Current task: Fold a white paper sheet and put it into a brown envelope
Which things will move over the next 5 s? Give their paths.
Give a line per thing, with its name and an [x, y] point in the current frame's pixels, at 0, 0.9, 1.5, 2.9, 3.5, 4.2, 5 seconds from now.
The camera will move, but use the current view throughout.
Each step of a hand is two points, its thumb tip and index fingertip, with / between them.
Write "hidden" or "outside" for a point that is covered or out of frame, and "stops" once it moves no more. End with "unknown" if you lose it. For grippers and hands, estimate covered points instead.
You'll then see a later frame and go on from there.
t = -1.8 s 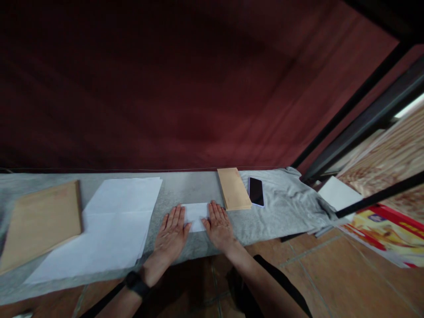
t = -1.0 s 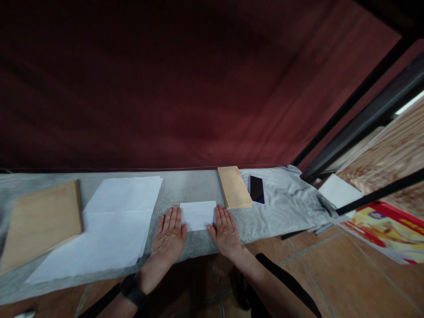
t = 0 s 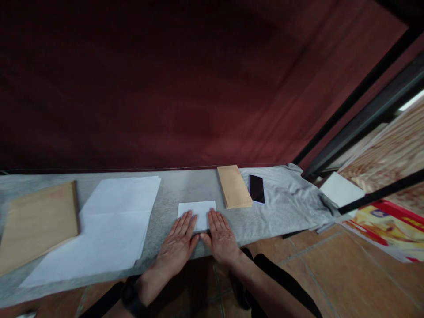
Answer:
left hand: [196, 237]/[196, 218] [190, 233]/[194, 223] [189, 233]/[200, 223] [181, 213]/[178, 209] [180, 219]/[181, 210] [207, 224]/[205, 207] [192, 220]/[185, 205]
right hand: [202, 235]/[208, 214] [208, 229]/[211, 213] [210, 228]/[210, 213] [211, 212]/[210, 215] [208, 216]/[207, 204] [203, 222]/[200, 208] [207, 219]/[210, 204]

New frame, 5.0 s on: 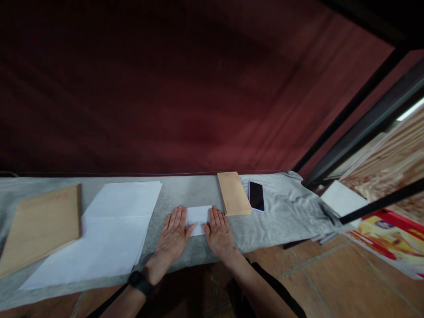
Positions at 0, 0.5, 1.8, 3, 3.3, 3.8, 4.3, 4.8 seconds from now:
left hand: [192, 226]/[185, 211] [194, 227]/[183, 211] [191, 220]/[179, 203] [183, 219]/[182, 227] [183, 218]/[181, 227] [181, 221]/[178, 225] [206, 219]/[205, 208] [194, 212]/[191, 200]
right hand: [206, 225]/[210, 210] [208, 228]/[213, 214] [213, 221]/[210, 218] [214, 209]/[215, 196] [206, 215]/[206, 200] [195, 230]/[201, 213] [203, 225]/[201, 211] [204, 212]/[202, 206]

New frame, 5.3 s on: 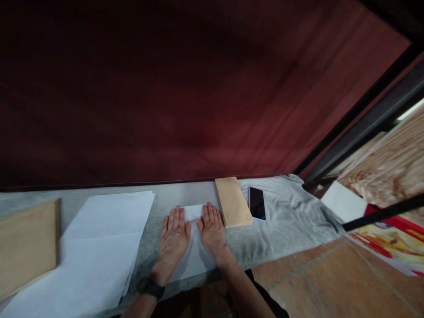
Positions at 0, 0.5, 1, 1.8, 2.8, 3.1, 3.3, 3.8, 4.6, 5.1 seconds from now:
folded white paper sheet: [192, 238] [194, 237] [194, 235] [194, 237] [194, 238] [193, 237] [194, 238] [193, 238] [193, 240] [185, 244]
left hand: [188, 225]/[182, 211] [194, 243]/[191, 223] [187, 261]/[192, 237] [185, 261]/[175, 239] [192, 242]/[192, 224] [194, 231]/[197, 216] [192, 227]/[195, 213] [186, 223]/[182, 210] [174, 223]/[170, 214] [177, 219]/[177, 217]
right hand: [198, 221]/[204, 207] [202, 220]/[208, 206] [188, 262]/[191, 238] [208, 257]/[215, 235] [203, 238]/[204, 223] [196, 228]/[197, 215] [196, 224]/[198, 212] [200, 218]/[204, 206] [209, 221]/[213, 209] [203, 221]/[201, 227]

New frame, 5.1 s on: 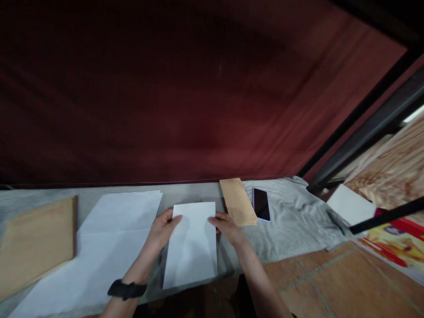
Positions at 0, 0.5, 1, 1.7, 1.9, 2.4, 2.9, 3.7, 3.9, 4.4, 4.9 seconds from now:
folded white paper sheet: [192, 240] [197, 213] [198, 242] [201, 243] [202, 243] [201, 243] [199, 244] [194, 240] stops
left hand: [185, 216]/[184, 214] [183, 217]/[183, 213] [176, 252]/[186, 244] [203, 234]/[206, 223] [209, 238]/[212, 222] [194, 228]/[189, 214] [184, 223]/[180, 211] [177, 221]/[174, 206] [177, 221]/[175, 204] [178, 220]/[177, 204] [189, 220]/[188, 208]
right hand: [208, 219]/[206, 225] [219, 212]/[214, 210] [221, 246]/[207, 244] [229, 242]/[215, 239] [217, 238]/[211, 226] [210, 237]/[212, 221] [208, 236]/[209, 220] [198, 233]/[200, 219] [197, 233]/[200, 218] [200, 229]/[205, 215] [203, 229]/[207, 214]

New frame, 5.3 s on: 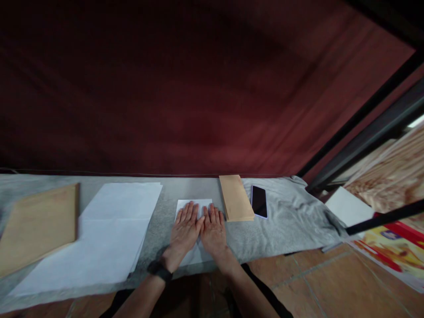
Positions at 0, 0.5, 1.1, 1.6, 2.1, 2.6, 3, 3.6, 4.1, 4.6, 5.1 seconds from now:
folded white paper sheet: [195, 230] [195, 229] [194, 228] [195, 230] [195, 229] [195, 230] [194, 229] [197, 230] [197, 231] [198, 223] [198, 221]
left hand: [200, 220]/[197, 207] [187, 221]/[181, 207] [198, 246]/[195, 226] [191, 251]/[192, 229] [188, 256]/[180, 231] [189, 269]/[192, 240] [181, 262]/[192, 245] [180, 257]/[194, 247] [181, 250]/[185, 247] [183, 230]/[183, 229] [181, 225]/[178, 235]
right hand: [203, 222]/[205, 208] [204, 222]/[208, 208] [204, 224]/[208, 210] [194, 250]/[198, 228] [208, 249]/[213, 228] [212, 262]/[211, 237] [212, 265]/[211, 238] [220, 252]/[207, 238] [217, 251]/[206, 244] [215, 230]/[214, 233] [217, 224]/[216, 234]

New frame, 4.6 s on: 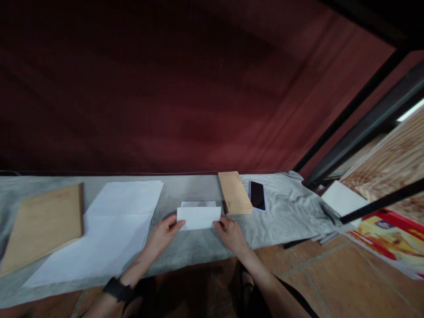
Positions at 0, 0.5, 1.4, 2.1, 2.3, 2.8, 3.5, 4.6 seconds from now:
left hand: [185, 223]/[185, 223] [183, 218]/[180, 229] [182, 214]/[180, 219] [182, 214]/[180, 217] [182, 214]/[180, 216] [181, 214]/[178, 217] [202, 222]/[201, 210] [194, 221]/[186, 207]
right hand: [216, 223]/[215, 226] [217, 217]/[216, 227] [216, 215]/[219, 209] [199, 221]/[201, 207] [199, 222]/[202, 208] [199, 222]/[203, 207] [204, 221]/[206, 207] [200, 225]/[201, 212]

